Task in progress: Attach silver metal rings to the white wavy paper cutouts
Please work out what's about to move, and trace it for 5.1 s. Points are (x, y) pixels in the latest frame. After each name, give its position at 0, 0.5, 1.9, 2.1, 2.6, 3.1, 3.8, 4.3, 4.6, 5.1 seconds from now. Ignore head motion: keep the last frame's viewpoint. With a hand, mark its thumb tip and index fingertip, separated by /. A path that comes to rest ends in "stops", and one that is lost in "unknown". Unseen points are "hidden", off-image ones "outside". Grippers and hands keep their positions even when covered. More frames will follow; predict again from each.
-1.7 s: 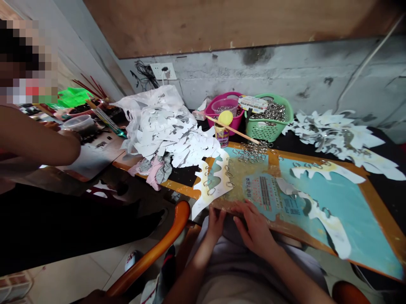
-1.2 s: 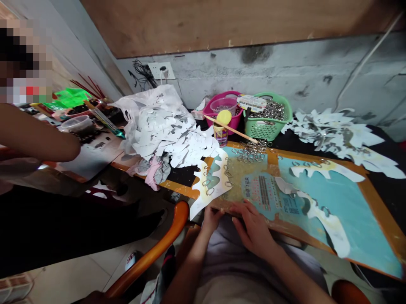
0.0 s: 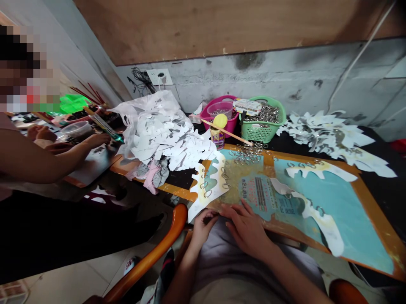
white wavy cutout with metal rings: (310, 209) (310, 209) (282, 214) (270, 210) (272, 209) (272, 205) (264, 205) (267, 206) (280, 212) (269, 206)
left hand: (218, 217)/(215, 217) (230, 231)/(232, 233) (244, 206)/(255, 203) (239, 216)/(246, 205) (269, 213)/(263, 211) (266, 206)/(266, 205) (264, 200)/(255, 201) (266, 205)/(256, 204) (263, 219)/(240, 198) (259, 206)/(263, 189)
right hand: (229, 223)/(221, 207) (274, 228)/(264, 215) (307, 216)/(301, 206) (288, 208)/(279, 202) (286, 209)/(278, 201) (284, 209)/(275, 202) (276, 206)/(270, 201) (277, 207)/(273, 206) (292, 207)/(286, 215) (267, 201)/(265, 206)

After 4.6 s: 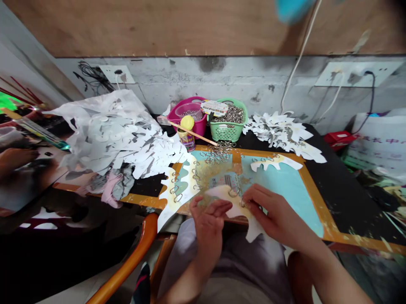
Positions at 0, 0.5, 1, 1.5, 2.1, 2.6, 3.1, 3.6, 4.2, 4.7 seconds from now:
left hand: (223, 216)/(206, 199) (228, 203)/(230, 187) (230, 202)/(234, 205) (230, 203)/(233, 205) (231, 204)/(234, 206) (230, 204)/(236, 204) (231, 204)/(238, 204) (229, 198)/(237, 195) (228, 203)/(232, 204) (232, 200)/(234, 201)
right hand: (247, 201)/(243, 208) (234, 197)/(233, 202) (242, 202)/(233, 200) (241, 204)/(238, 208) (240, 205)/(238, 209) (248, 207)/(236, 204) (248, 210)/(237, 195) (245, 209)/(237, 189) (246, 213)/(233, 205) (245, 212)/(234, 206)

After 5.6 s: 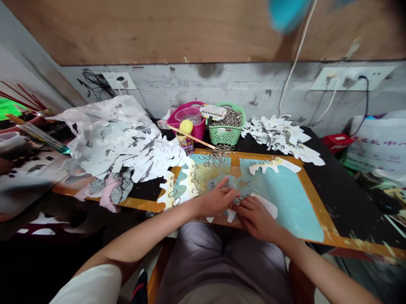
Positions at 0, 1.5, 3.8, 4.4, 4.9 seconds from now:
white wavy cutout with metal rings: (239, 209) (239, 209) (238, 217) (234, 225) (235, 223)
left hand: (229, 203)/(240, 200) (229, 223)/(232, 217) (240, 217)/(237, 223) (228, 210)/(227, 215) (229, 211)/(227, 213)
right hand: (242, 217)/(229, 211) (244, 209)/(237, 208) (243, 216)/(240, 225) (235, 216)/(238, 225) (239, 211)/(234, 216)

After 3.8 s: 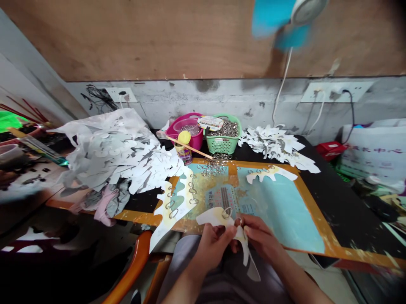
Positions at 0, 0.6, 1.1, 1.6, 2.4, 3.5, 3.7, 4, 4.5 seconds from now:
white wavy cutout with metal rings: (236, 228) (233, 236) (233, 235) (229, 232) (224, 230) (227, 230) (243, 230) (246, 220) (235, 214)
left hand: (238, 228)/(235, 235) (226, 221)/(225, 227) (227, 221)/(225, 224) (220, 218)/(217, 217) (218, 216)/(216, 216) (220, 218)/(215, 219) (226, 236)/(224, 217) (228, 224)/(223, 211) (227, 222)/(227, 213)
right hand: (241, 227)/(238, 236) (233, 227)/(236, 237) (236, 221)/(232, 227) (231, 218)/(236, 228) (227, 220)/(226, 216) (228, 221)/(227, 216) (243, 219)/(244, 221) (236, 219)/(235, 224) (231, 222)/(229, 226)

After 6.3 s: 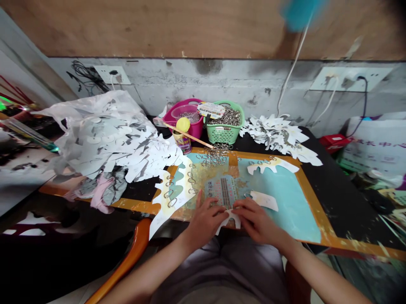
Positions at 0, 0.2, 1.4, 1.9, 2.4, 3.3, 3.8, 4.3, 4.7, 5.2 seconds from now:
white wavy cutout with metal rings: (239, 210) (238, 210) (238, 210) (237, 211) (236, 210) (235, 211) (237, 210) (235, 220) (237, 228) (235, 229)
left hand: (225, 218)/(232, 216) (224, 218)/(231, 215) (221, 215)/(228, 212) (224, 214)/(230, 211) (218, 217)/(224, 217) (221, 230)/(226, 224) (222, 232)/(225, 224) (229, 221)/(219, 196) (231, 216)/(212, 227) (205, 210)/(223, 231)
right hand: (241, 217)/(230, 215) (241, 218)/(229, 210) (238, 224)/(225, 217) (237, 226)/(224, 217) (230, 220)/(224, 218) (232, 228)/(232, 230) (229, 217)/(229, 218) (233, 220)/(236, 221) (241, 224)/(236, 227) (242, 226)/(245, 238)

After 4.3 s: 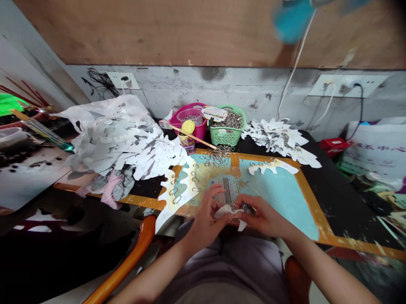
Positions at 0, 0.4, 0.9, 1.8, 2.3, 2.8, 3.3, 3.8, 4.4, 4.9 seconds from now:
white wavy cutout with metal rings: (236, 214) (238, 220) (236, 221) (232, 212) (229, 212) (230, 204) (228, 212) (222, 214) stops
left hand: (231, 215)/(222, 192) (232, 209)/(216, 220) (209, 203)/(226, 224) (211, 195)/(217, 198) (229, 202)/(226, 204) (216, 198)/(224, 202) (222, 197)/(220, 208) (215, 211)/(203, 220) (218, 213)/(224, 213) (220, 211)/(221, 222)
right hand: (234, 214)/(237, 215) (241, 215)/(238, 220) (243, 217)/(245, 230) (234, 204)/(230, 216) (232, 207)/(232, 222) (235, 204)/(236, 217) (230, 204)/(228, 207) (230, 212)/(223, 207) (229, 220)/(224, 205) (230, 218)/(225, 204)

